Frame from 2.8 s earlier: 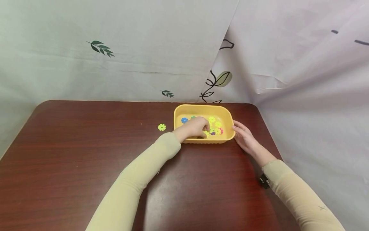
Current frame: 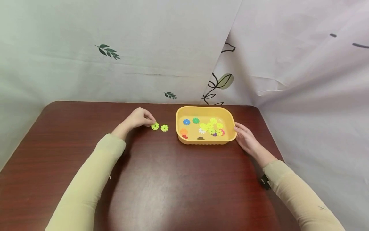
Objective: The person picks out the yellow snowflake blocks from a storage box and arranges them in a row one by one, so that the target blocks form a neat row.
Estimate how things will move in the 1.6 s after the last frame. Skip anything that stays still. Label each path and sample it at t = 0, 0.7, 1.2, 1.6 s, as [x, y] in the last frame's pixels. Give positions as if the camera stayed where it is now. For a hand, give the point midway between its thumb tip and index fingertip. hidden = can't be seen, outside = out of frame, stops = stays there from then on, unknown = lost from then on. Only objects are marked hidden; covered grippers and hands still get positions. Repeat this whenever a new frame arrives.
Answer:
left hand: [151, 123] [153, 125] [154, 121] [167, 111]

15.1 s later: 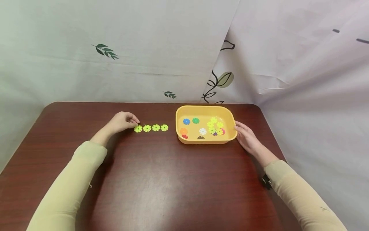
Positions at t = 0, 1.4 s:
left hand: [133, 124] [183, 108]

